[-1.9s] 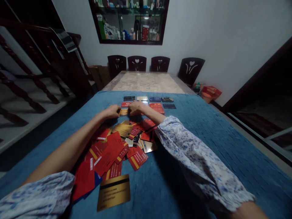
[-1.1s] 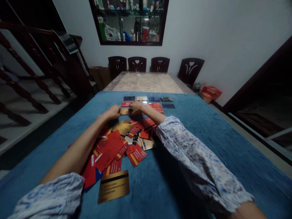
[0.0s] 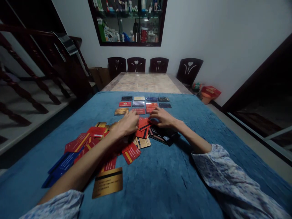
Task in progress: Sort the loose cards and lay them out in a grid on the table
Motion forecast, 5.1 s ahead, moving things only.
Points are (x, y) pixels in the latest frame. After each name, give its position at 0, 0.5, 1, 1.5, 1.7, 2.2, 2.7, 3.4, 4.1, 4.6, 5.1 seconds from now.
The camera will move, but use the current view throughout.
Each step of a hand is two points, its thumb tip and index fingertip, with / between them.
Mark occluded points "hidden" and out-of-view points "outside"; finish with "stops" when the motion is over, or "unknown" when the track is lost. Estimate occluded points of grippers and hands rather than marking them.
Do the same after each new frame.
red card: (143, 123) (145, 123) (146, 123) (144, 122) (144, 121) (144, 119) (144, 119) (144, 118) (146, 117) (150, 109) (153, 107)
left hand: (137, 123)/(138, 122) (144, 130)/(140, 130) (142, 129)/(141, 131) (136, 123)/(140, 126) (134, 123)/(140, 125) (134, 120)/(142, 114) (135, 122)/(141, 118) (139, 123)/(141, 118) (138, 122)/(142, 119) (143, 114)/(145, 111) (146, 111)/(148, 110)
right hand: (150, 122)/(148, 121) (152, 125)/(146, 123) (153, 126)/(147, 125) (152, 120)/(147, 120) (152, 118)/(146, 117) (151, 119)/(145, 114) (151, 119)/(144, 114) (149, 123)/(146, 114) (150, 122)/(148, 114) (156, 114)/(152, 109) (159, 112)/(157, 108)

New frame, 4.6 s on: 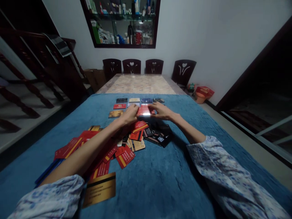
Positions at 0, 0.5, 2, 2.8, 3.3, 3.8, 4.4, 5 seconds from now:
left hand: (138, 116)/(140, 113) (141, 113)/(143, 111) (141, 115)/(144, 112) (152, 126)/(155, 124) (158, 134)/(157, 132) (157, 133)/(157, 134) (153, 123)/(156, 126) (152, 125)/(159, 119)
right hand: (151, 115)/(147, 111) (154, 113)/(152, 109) (154, 115)/(150, 108) (166, 127)/(163, 125) (166, 134)/(162, 126) (168, 133)/(164, 128) (168, 123)/(165, 124) (167, 125)/(163, 119)

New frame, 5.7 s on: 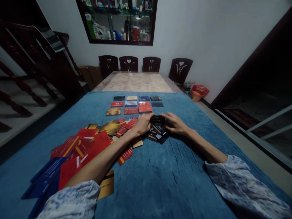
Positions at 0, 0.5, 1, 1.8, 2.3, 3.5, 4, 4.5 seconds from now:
black card with white text: (158, 120) (157, 119) (158, 120) (147, 117) (137, 114) (121, 104) (119, 100) (119, 100)
left hand: (148, 123)/(155, 116) (151, 124)/(154, 114) (150, 124)/(154, 117) (140, 122)/(143, 116) (131, 118)/(134, 113) (115, 107)/(118, 104) (113, 104)/(117, 101) (115, 103)/(118, 100)
right hand: (165, 125)/(157, 115) (164, 124)/(158, 114) (164, 124)/(159, 115) (152, 122)/(147, 114) (143, 118)/(138, 111) (126, 109)/(125, 103) (124, 106)/(124, 101) (125, 102)/(124, 100)

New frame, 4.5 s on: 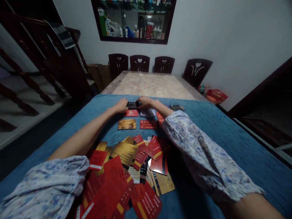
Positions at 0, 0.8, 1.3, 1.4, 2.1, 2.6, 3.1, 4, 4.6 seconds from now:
left hand: (126, 109)/(130, 105) (126, 109)/(128, 107) (126, 108)/(129, 106) (126, 108)/(129, 105) (127, 107)/(128, 106) (131, 113)/(132, 113) (135, 123)/(138, 124) (159, 149)/(153, 147) (160, 154)/(156, 150)
right hand: (138, 108)/(137, 105) (138, 107)/(135, 105) (138, 107)/(135, 105) (138, 107)/(135, 105) (140, 105)/(137, 105) (144, 114)/(143, 115) (153, 124)/(153, 126) (164, 150)/(159, 145) (165, 152)/(161, 147)

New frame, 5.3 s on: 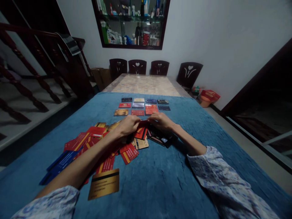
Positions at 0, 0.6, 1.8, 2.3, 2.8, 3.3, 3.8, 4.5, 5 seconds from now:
red card with gold stripe: (144, 123) (143, 120) (144, 120) (145, 119) (150, 112) (152, 109) stops
left hand: (138, 122)/(139, 127) (134, 124)/(143, 117) (139, 125)/(141, 117) (141, 125)/(142, 119) (144, 116)/(146, 114) (144, 113)/(146, 112) (145, 114)/(147, 113) stops
right hand: (148, 121)/(146, 122) (150, 121)/(144, 116) (148, 125)/(145, 116) (149, 124)/(146, 116) (155, 117)/(154, 113) stops

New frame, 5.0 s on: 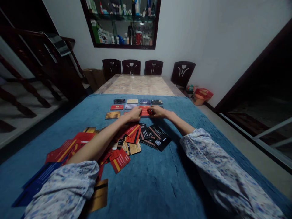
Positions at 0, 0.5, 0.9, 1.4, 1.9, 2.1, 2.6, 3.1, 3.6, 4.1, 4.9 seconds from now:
left hand: (139, 117)/(141, 116) (139, 116)/(142, 114) (142, 119)/(146, 116) (147, 129)/(152, 125) (147, 134)/(157, 131) (149, 133)/(157, 131) (156, 134)/(158, 130) (155, 134)/(159, 133) (155, 136)/(158, 134) (157, 135)/(156, 137) (151, 127)/(156, 125)
right hand: (150, 116)/(149, 115) (151, 118)/(147, 109) (156, 118)/(154, 115) (160, 125)/(157, 124) (160, 133)/(157, 131) (159, 135)/(156, 132) (158, 139)/(158, 132) (161, 138)/(160, 131) (166, 138)/(161, 131) (165, 137)/(161, 131) (165, 126)/(162, 124)

